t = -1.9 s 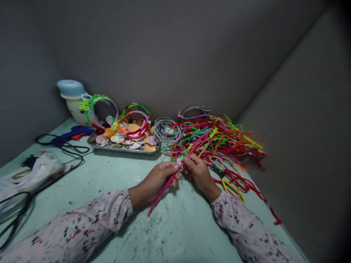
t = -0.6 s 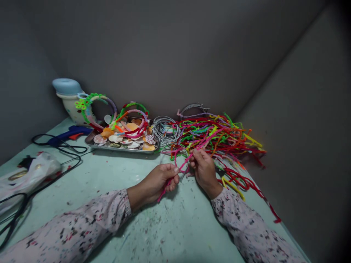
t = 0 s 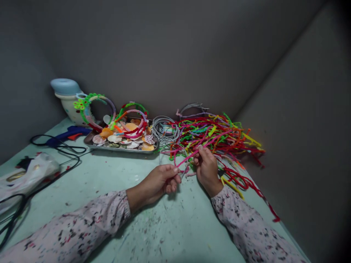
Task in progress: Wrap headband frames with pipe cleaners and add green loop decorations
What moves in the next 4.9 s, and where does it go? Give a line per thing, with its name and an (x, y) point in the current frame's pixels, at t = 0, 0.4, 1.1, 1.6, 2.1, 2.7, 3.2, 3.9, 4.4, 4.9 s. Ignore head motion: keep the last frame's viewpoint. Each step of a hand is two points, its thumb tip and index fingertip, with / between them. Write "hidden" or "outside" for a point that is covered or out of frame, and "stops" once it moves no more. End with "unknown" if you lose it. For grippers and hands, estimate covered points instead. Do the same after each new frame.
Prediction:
pink pipe cleaner: (195, 153) (196, 153) (200, 154) (202, 151) stops
left hand: (180, 170)/(179, 174) (181, 175)/(182, 179) (181, 170)/(178, 175) (178, 168)/(177, 169) (180, 169)/(178, 177) (176, 163)/(176, 169) (173, 165)/(172, 167) (177, 169)/(176, 176) (177, 172)/(178, 176) (179, 169)/(180, 177)
right hand: (201, 146)/(199, 152) (199, 146)/(198, 150) (207, 145)/(206, 150) (211, 143)/(208, 149) (213, 142)/(211, 147) (194, 151)/(190, 153) (197, 149)/(192, 152) (207, 143)/(201, 148) stops

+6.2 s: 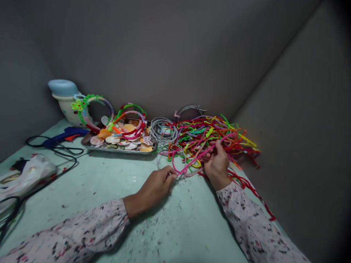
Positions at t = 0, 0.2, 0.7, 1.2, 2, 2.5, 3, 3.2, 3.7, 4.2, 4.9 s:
pink pipe cleaner: (207, 152) (210, 155) (211, 155) (218, 153) (220, 155) (190, 141) (224, 136) (250, 163) (245, 154) (241, 153) (241, 156)
left hand: (175, 175)/(178, 180) (178, 184)/(179, 189) (179, 190)/(177, 195) (185, 183)/(179, 188) (185, 189)/(182, 195) (180, 172)/(178, 177) (162, 157)/(160, 154) (159, 157)/(155, 152) (163, 163)/(159, 155) (163, 160)/(155, 152) (171, 164)/(165, 160)
right hand: (220, 140)/(213, 144) (224, 137)/(218, 142) (222, 134)/(217, 139) (241, 129)/(235, 134) (244, 131)/(242, 134) (196, 149)/(189, 148) (182, 158)/(180, 157) (183, 158)/(179, 158) (180, 162)/(177, 164) (189, 158)/(185, 159) (190, 158)/(186, 159)

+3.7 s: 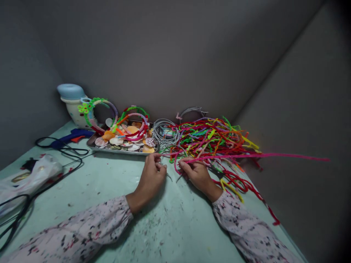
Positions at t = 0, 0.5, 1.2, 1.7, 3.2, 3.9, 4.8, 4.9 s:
pink pipe cleaner: (247, 156) (242, 154) (242, 158) (255, 171) (231, 171) (247, 196) (216, 164) (222, 166)
gray headband frame: (173, 157) (173, 152) (174, 152) (174, 150) (174, 147) (172, 148) stops
left hand: (165, 164)/(161, 156) (166, 161)/(158, 153) (173, 165)/(167, 161) (177, 171)/(177, 170) (168, 156)/(173, 158) (173, 163)/(173, 163) (172, 164)/(174, 165) (173, 164)/(174, 166)
right hand: (182, 163)/(179, 165) (191, 159)/(187, 160) (191, 159)/(187, 160) (186, 163)/(181, 165) (181, 166)/(178, 164) (183, 164)/(179, 162) (178, 168)/(178, 167) (178, 168)/(177, 167)

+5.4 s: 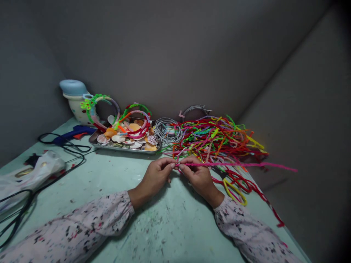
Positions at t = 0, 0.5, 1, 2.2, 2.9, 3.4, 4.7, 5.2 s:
pink pipe cleaner: (235, 164) (233, 165) (217, 141) (208, 135) (197, 136) (196, 137) (194, 133) (194, 133)
gray headband frame: (173, 148) (173, 149) (173, 151) (172, 156) (174, 159) (173, 158) hidden hidden

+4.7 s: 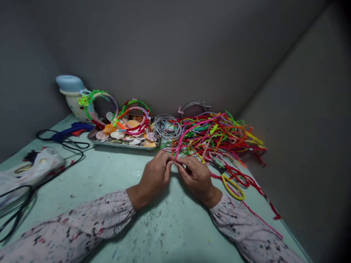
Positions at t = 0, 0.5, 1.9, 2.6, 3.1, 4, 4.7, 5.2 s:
right hand: (179, 166)/(175, 161) (180, 166)/(175, 161) (182, 164)/(178, 164) (183, 164)/(181, 164) (182, 162)/(179, 162) stops

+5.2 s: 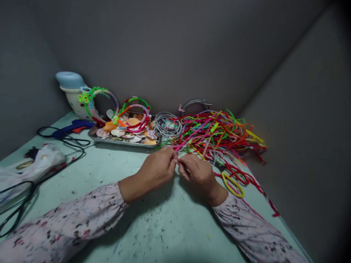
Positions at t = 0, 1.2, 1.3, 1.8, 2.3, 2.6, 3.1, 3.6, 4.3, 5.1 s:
pink pipe cleaner: (195, 132) (200, 132) (200, 132) (199, 132) (199, 131) (199, 131) (202, 131) (204, 130) stops
gray headband frame: hidden (185, 151) (185, 151) (182, 148) (179, 141) (182, 127) (195, 135) (200, 153) (202, 157) (187, 133)
left hand: (175, 159)/(175, 163) (176, 159)/(171, 165) (176, 161)/(172, 164) (175, 163)/(169, 164) (175, 164)/(169, 163) (174, 156)/(168, 160) (180, 157)/(170, 166) (179, 159)/(179, 162) (180, 157)/(180, 161) (173, 147)/(171, 149)
right hand: (182, 164)/(178, 162) (182, 167)/(174, 164) (182, 167)/(174, 164) (182, 169)/(175, 168) (183, 166)/(176, 164) (182, 163)/(180, 159) (182, 152)/(181, 156) (183, 151)/(182, 155) (185, 151)/(183, 152) (187, 154)/(185, 156)

